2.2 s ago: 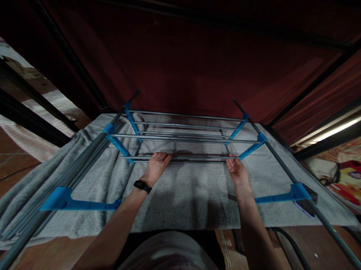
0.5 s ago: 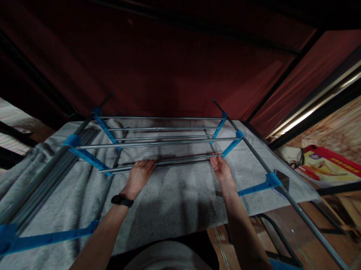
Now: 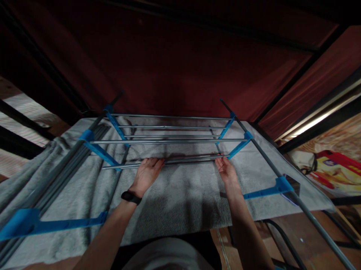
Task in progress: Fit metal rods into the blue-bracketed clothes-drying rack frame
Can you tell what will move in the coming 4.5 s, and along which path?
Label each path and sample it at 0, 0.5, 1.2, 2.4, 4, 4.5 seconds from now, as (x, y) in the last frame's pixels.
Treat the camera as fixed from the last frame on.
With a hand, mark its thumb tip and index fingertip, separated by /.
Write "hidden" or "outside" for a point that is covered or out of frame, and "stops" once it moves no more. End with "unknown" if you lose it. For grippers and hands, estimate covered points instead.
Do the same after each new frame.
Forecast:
left hand: (163, 165)/(164, 162) (164, 166)/(165, 162) (158, 166)/(165, 161) (117, 171)/(109, 172) (117, 169)/(112, 169) unknown
right hand: (223, 157)/(224, 158) (222, 157)/(224, 158) (219, 156)/(220, 157) (219, 158)/(221, 159) (211, 172)/(209, 171) (202, 185)/(199, 177)

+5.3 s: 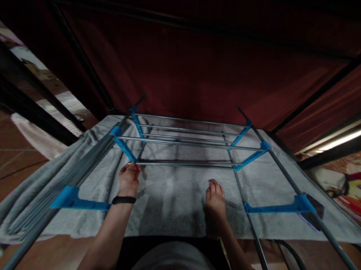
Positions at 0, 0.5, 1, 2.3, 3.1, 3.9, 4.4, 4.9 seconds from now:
left hand: (135, 164)/(132, 165) (138, 167)/(128, 159) (136, 168)/(125, 157) (133, 159)/(130, 163) stops
right hand: (209, 190)/(207, 182) (210, 188)/(210, 182) (221, 165)/(219, 163) (218, 163)/(219, 163) (226, 163)/(227, 162) (228, 162)/(230, 163) (229, 163)/(231, 163) (235, 169)/(238, 169)

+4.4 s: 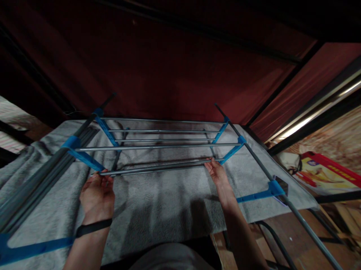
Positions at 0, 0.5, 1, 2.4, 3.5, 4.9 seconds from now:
left hand: (100, 174)/(100, 174) (103, 172)/(101, 177) (105, 171)/(105, 178) (109, 172)/(108, 174) (108, 173)/(104, 177) (102, 178)/(95, 178)
right hand: (212, 161)/(214, 160) (218, 166)/(221, 165) (222, 164)/(229, 157) (222, 164)/(228, 157) (208, 171)/(209, 168) (190, 165)/(192, 164)

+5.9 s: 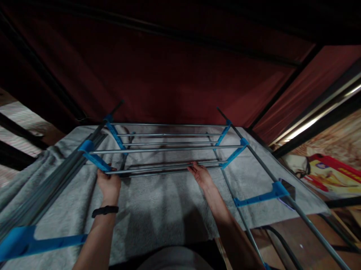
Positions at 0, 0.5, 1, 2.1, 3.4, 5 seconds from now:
right hand: (193, 163)/(195, 165) (194, 163)/(195, 165) (186, 166)/(184, 166) (164, 173)/(158, 169) (167, 172)/(159, 171) (118, 180)/(114, 177)

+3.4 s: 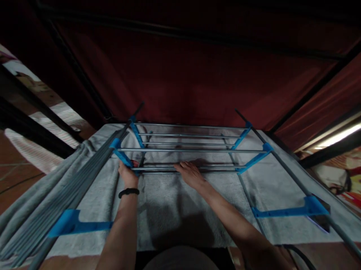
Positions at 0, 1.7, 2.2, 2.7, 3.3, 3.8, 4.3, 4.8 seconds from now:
right hand: (181, 171)/(174, 169) (138, 174)/(134, 171) (140, 173)/(134, 169) (140, 173)/(137, 170) (138, 172)/(138, 172) (162, 174)/(160, 165) (180, 171)/(178, 168) (179, 182)/(174, 177)

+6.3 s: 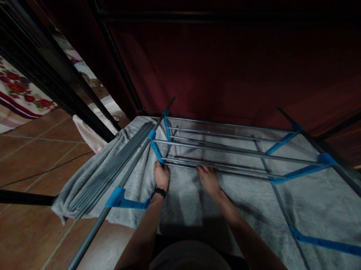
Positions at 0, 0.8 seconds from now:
left hand: (164, 166)/(164, 163) (156, 161)/(155, 157)
right hand: (199, 173)/(195, 167) (202, 155)/(198, 151)

